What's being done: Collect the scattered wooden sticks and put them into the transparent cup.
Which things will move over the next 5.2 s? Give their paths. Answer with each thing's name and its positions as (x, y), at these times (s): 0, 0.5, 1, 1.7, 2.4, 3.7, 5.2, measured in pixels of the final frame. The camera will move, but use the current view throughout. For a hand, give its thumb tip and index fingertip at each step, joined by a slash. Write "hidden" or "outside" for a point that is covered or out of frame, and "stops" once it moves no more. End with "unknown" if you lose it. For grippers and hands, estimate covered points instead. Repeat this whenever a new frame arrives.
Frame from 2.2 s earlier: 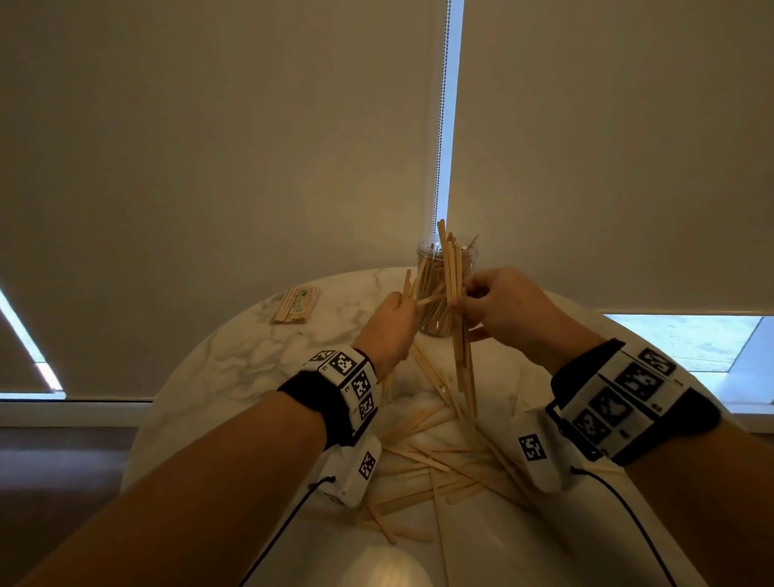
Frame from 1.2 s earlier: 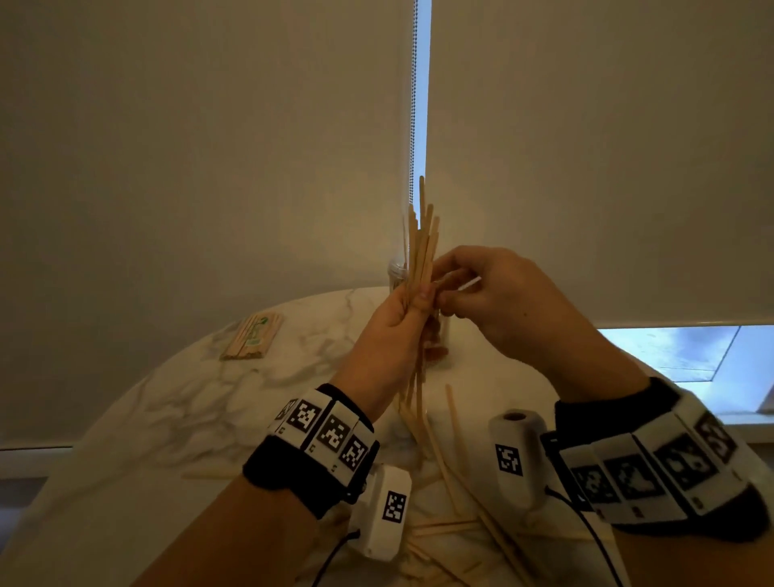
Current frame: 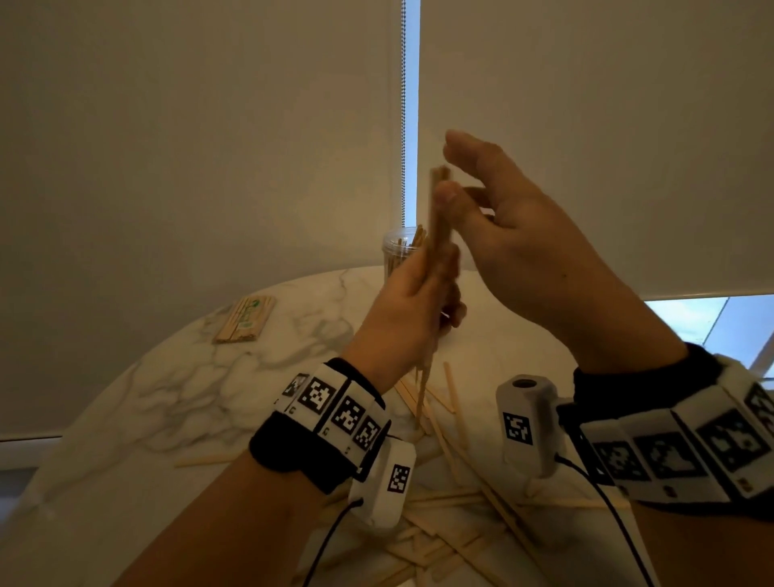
bundle of wooden sticks: (433, 284) (349, 243) (380, 230) (392, 272) (439, 240) (455, 289) (420, 269)
left hand: (446, 248)/(461, 271) (347, 214)/(359, 231) (401, 220)/(446, 234) (323, 208)/(344, 207) (403, 241)/(433, 248) (412, 190)/(458, 265) (371, 235)/(403, 263)
right hand: (447, 184)/(445, 138) (398, 326)/(386, 336) (406, 262)/(409, 267) (421, 295)/(443, 321) (465, 270)/(456, 287) (465, 305)/(490, 315) (433, 248)/(468, 296)

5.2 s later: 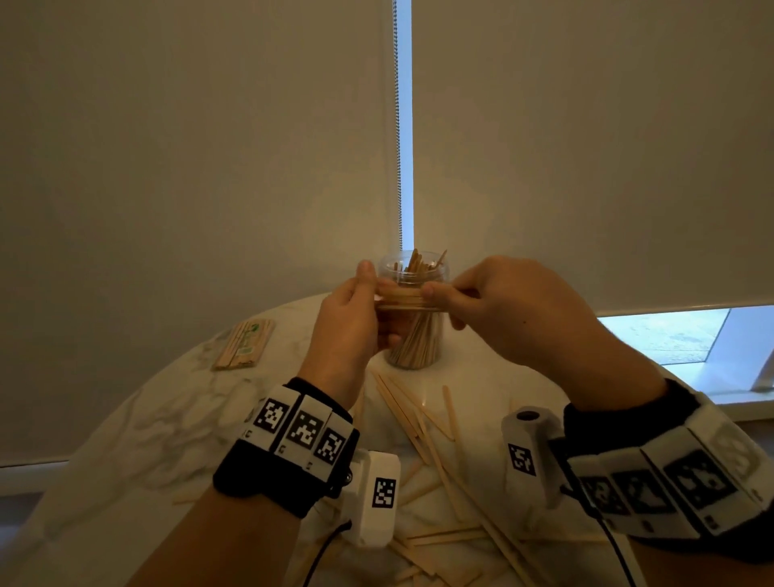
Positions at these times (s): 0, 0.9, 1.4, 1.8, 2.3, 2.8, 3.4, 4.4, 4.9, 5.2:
bundle of wooden sticks: (453, 542) (453, 542) (453, 542) (453, 542) (453, 542) (453, 542) (453, 542) outside outside outside
left hand: (365, 265)/(397, 290) (441, 293)/(388, 262) (444, 295)/(386, 258) (442, 295)/(388, 258) (444, 295)/(387, 257) (442, 294)/(390, 260) (402, 335)/(359, 329) (352, 567)/(356, 515) (354, 541)/(362, 519) (347, 541)/(367, 516)
right hand: (425, 280)/(461, 326) (396, 260)/(402, 263) (433, 253)/(430, 255) (398, 229)/(409, 234) (394, 243)/(395, 241) (383, 254)/(395, 265) (475, 364)/(516, 384) (459, 539)/(462, 494) outside/(485, 549) outside

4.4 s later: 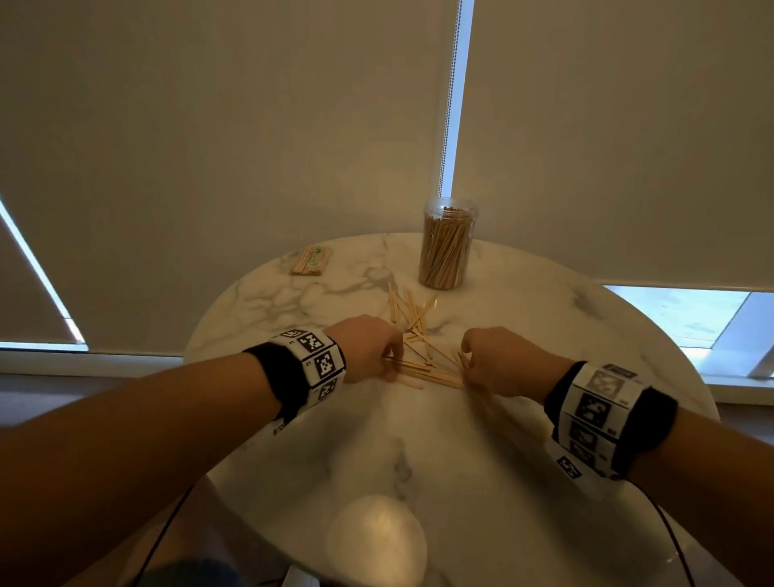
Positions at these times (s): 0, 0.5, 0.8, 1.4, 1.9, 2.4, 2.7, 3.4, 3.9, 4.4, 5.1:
bundle of wooden sticks: (429, 373) (434, 374) (444, 382) (506, 327) (424, 291) (426, 306) (433, 334) (422, 369) (375, 312) (333, 289) (364, 327)
left hand: (397, 377)/(399, 356) (398, 366)/(403, 359) (394, 365)/(406, 357) (402, 320)/(397, 327) (436, 251)/(447, 285) (449, 279)/(450, 306) (484, 312)/(472, 337) (434, 388)/(430, 389) (399, 320)/(393, 337) (366, 291)/(345, 314) (366, 343)/(368, 341)
right hand: (464, 371)/(469, 353) (455, 394)/(479, 381) (469, 405)/(491, 400) (497, 329)/(498, 334) (432, 297)/(427, 299) (471, 238)/(482, 227) (480, 266)/(472, 291) (505, 425)/(513, 422) (468, 409)/(459, 397) (501, 318)/(493, 327) (515, 347)/(521, 358)

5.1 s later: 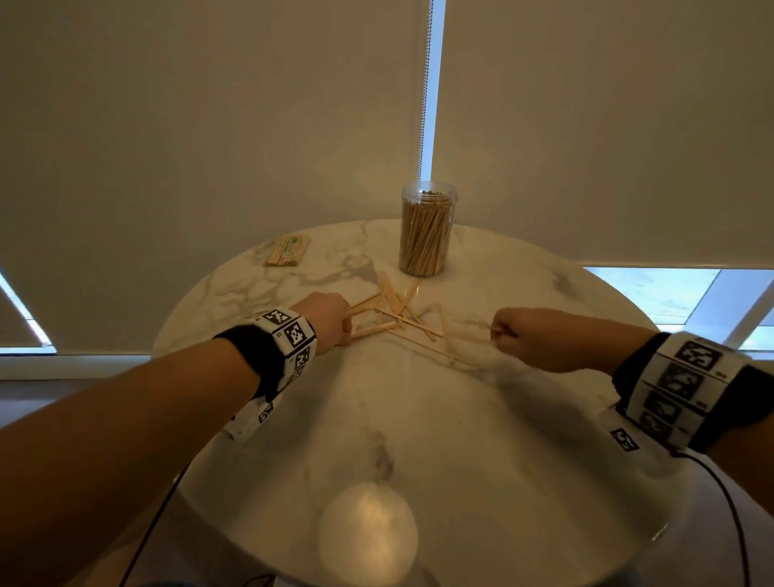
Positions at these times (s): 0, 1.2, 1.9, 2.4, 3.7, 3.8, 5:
bundle of wooden sticks: (345, 317) (367, 307) (370, 278) (377, 272) (444, 296) (453, 283) (427, 193)
left hand: (345, 334)/(346, 332) (375, 289)/(387, 288) (370, 247)/(379, 256) (382, 241)/(391, 249) (433, 286)/(430, 312) (399, 259)/(418, 298) (449, 214)/(423, 199)
right hand: (495, 333)/(502, 344) (478, 326)/(474, 335) (387, 352)/(399, 320) (407, 343)/(406, 364) (477, 263)/(483, 271) (495, 252)/(506, 278) (423, 168)/(443, 170)

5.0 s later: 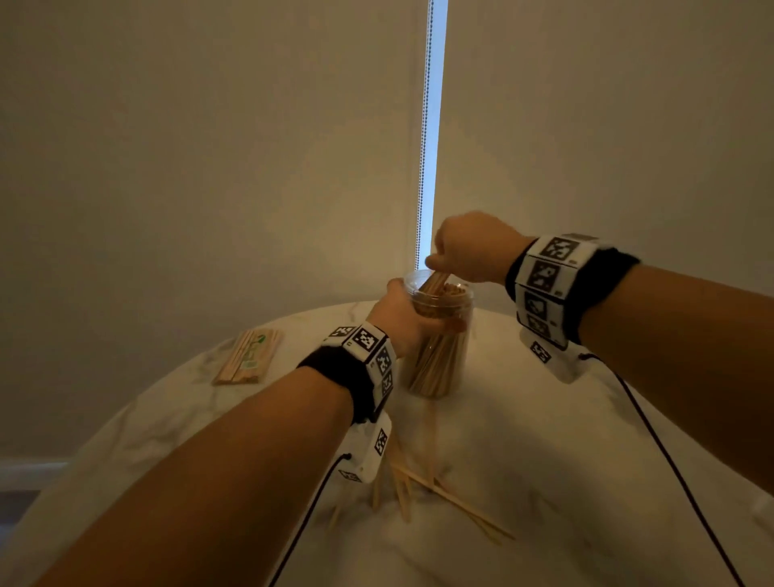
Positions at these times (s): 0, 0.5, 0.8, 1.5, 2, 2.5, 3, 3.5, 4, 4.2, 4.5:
bundle of wooden sticks: (435, 288) (434, 338) hidden hidden hidden hidden hidden hidden hidden hidden hidden
small bunch of wooden sticks: (423, 482) (423, 482) (423, 482) (397, 453) (472, 475) (400, 451) (389, 489) (415, 531) (373, 455) (350, 442) (381, 375)
left hand: (469, 322)/(428, 292) (460, 329)/(418, 296) (415, 371)/(377, 363) (370, 450)/(343, 430) (365, 461)/(355, 424) (346, 481)/(340, 451) (360, 497)/(359, 476) (383, 526)/(383, 505) (383, 467)/(365, 466) (374, 387)/(383, 419) (387, 324)/(407, 369)
right hand: (429, 256)/(455, 259) (411, 281)/(417, 291) (419, 267)/(441, 287) (447, 482)/(471, 491) (450, 460)/(460, 487) (445, 472)/(461, 470) (488, 445)/(504, 494) (510, 452)/(496, 469) (500, 412)/(482, 486) (484, 420)/(452, 454) (388, 380)/(393, 435)

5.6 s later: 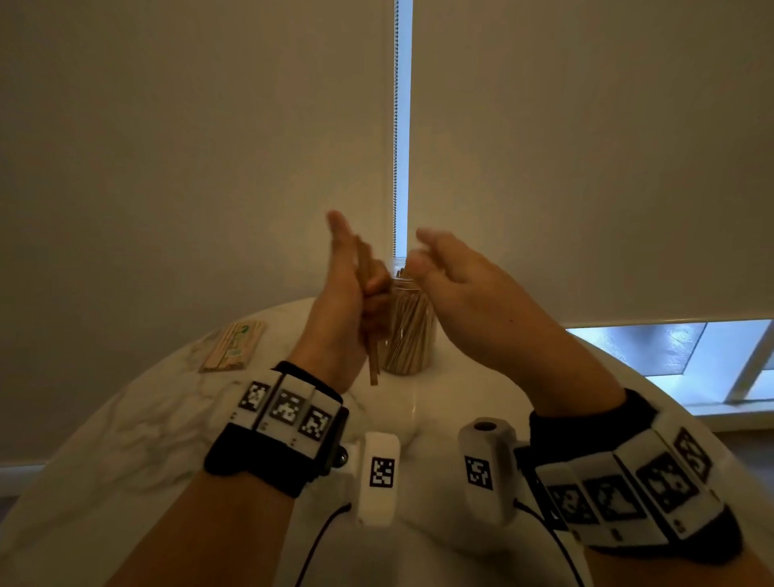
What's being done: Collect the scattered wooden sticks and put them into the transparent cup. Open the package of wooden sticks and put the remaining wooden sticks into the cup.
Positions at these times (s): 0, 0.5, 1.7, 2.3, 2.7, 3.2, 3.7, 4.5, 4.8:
small bunch of wooden sticks: (369, 309) (356, 297) (410, 301) (405, 308) hidden hidden hidden hidden hidden
plastic package of wooden sticks: (233, 345) (233, 345) (233, 345) (249, 337) (259, 333) (330, 391) (365, 370) (350, 392) (341, 359)
left hand: (336, 213)/(370, 289) (330, 235)/(341, 228) (438, 297)/(388, 271) (317, 285)/(302, 299) (273, 362)/(254, 343) (330, 389)/(334, 382) (375, 344)/(367, 353) (345, 376)/(353, 364) (342, 337)/(345, 316)
right hand: (404, 263)/(407, 233) (359, 330)/(360, 350) (390, 256)/(402, 258) (406, 274)/(404, 273) (388, 274)/(385, 277) (371, 347)/(361, 333) (391, 362)/(390, 365) (416, 420)/(416, 433) (419, 416)/(435, 404)

